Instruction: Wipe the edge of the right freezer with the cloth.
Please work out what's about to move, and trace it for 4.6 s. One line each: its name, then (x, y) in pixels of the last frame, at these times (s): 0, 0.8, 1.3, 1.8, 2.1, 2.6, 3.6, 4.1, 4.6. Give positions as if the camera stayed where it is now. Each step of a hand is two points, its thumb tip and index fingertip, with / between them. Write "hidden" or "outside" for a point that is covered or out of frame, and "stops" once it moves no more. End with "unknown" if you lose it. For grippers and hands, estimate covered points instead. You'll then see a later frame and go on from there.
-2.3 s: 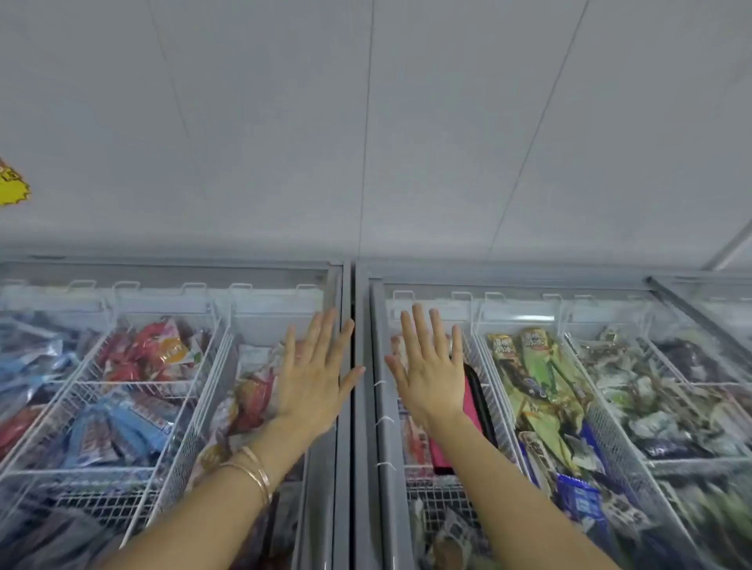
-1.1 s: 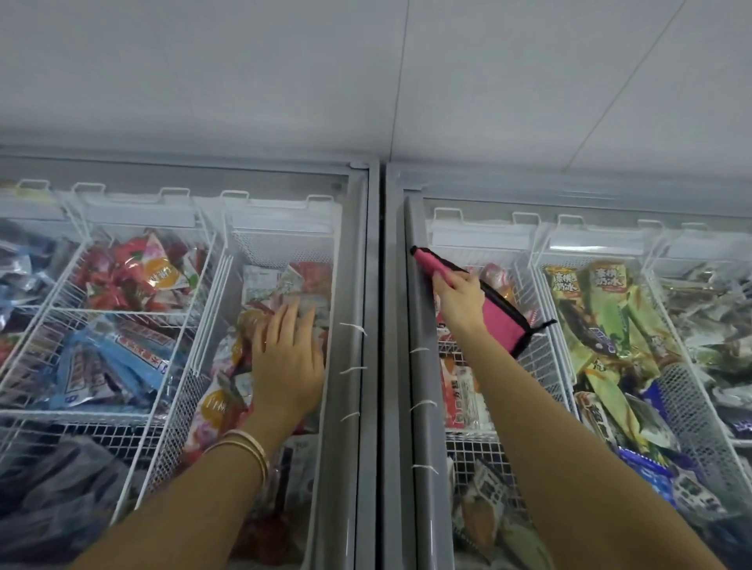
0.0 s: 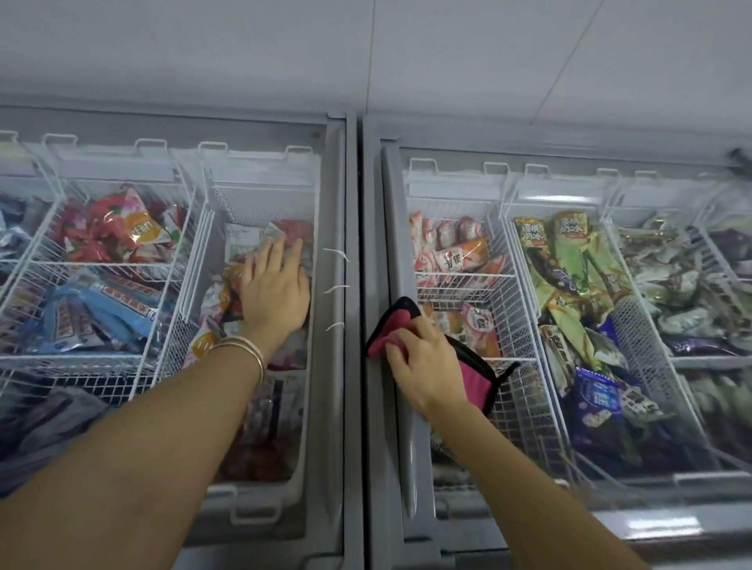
pink cloth with black trim: (444, 358) (420, 346) (406, 231) (413, 267) (426, 353) (435, 416) (406, 228) (422, 335) (439, 435)
right hand: (393, 340)/(389, 345) (396, 301)/(390, 287) (387, 194)/(383, 185) (383, 216)/(383, 215) (392, 296)/(389, 289) (396, 362)/(390, 350) (389, 186)/(384, 182) (394, 278)/(390, 269) (402, 378)/(399, 374)

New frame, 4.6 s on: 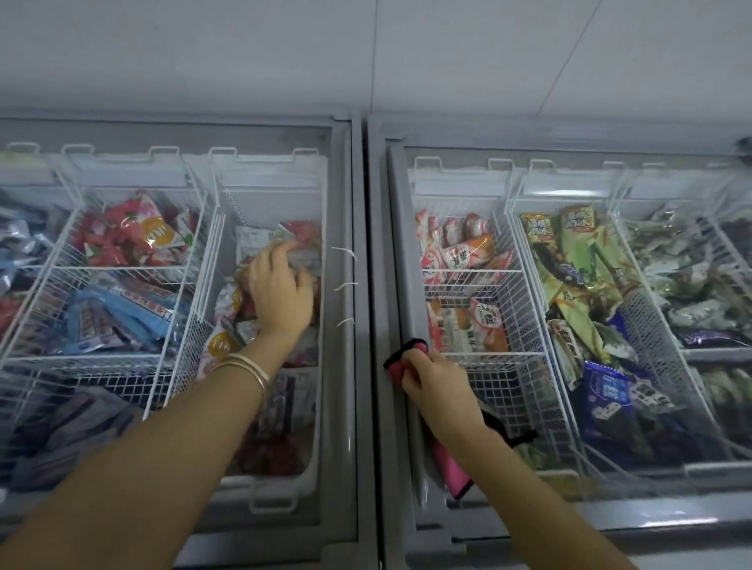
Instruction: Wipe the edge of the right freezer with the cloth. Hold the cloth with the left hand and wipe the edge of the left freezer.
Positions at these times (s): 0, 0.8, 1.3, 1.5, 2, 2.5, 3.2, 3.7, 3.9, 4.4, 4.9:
pink cloth with black trim: (449, 425) (356, 349) (348, 357) (356, 361) (367, 263) (365, 185) (368, 346) (371, 335) (366, 256) (365, 194) (368, 282)
left hand: (300, 273)/(296, 248) (332, 291)/(338, 288) (326, 309)/(299, 284) (367, 349)/(331, 324) (367, 240)/(328, 209) (342, 161)/(330, 154) (353, 338)/(328, 296) (347, 318)/(326, 275) (338, 234)/(323, 196) (340, 171)/(325, 146) (339, 271)/(322, 236)
right hand: (411, 371)/(409, 368) (372, 357)/(383, 369) (388, 297)/(393, 291) (430, 280)/(436, 272) (422, 248)/(429, 232) (423, 246)/(427, 234) (421, 246)/(427, 227) stops

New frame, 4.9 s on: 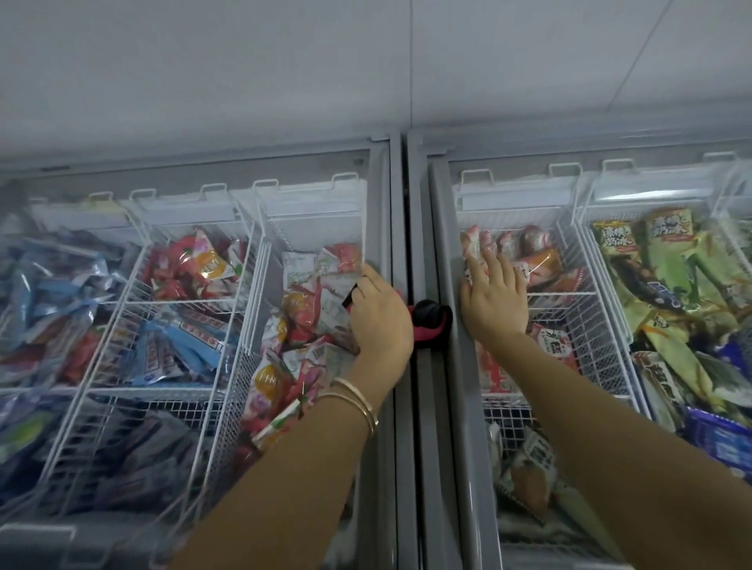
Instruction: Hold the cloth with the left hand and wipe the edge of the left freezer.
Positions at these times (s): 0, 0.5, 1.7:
pink cloth with black trim: (409, 322) (411, 382) (322, 318)
left hand: (376, 311)/(358, 274) (388, 391)/(367, 352) (308, 293)/(292, 273)
right hand: (466, 280)/(475, 252) (424, 332)/(423, 290) (327, 300)/(333, 267)

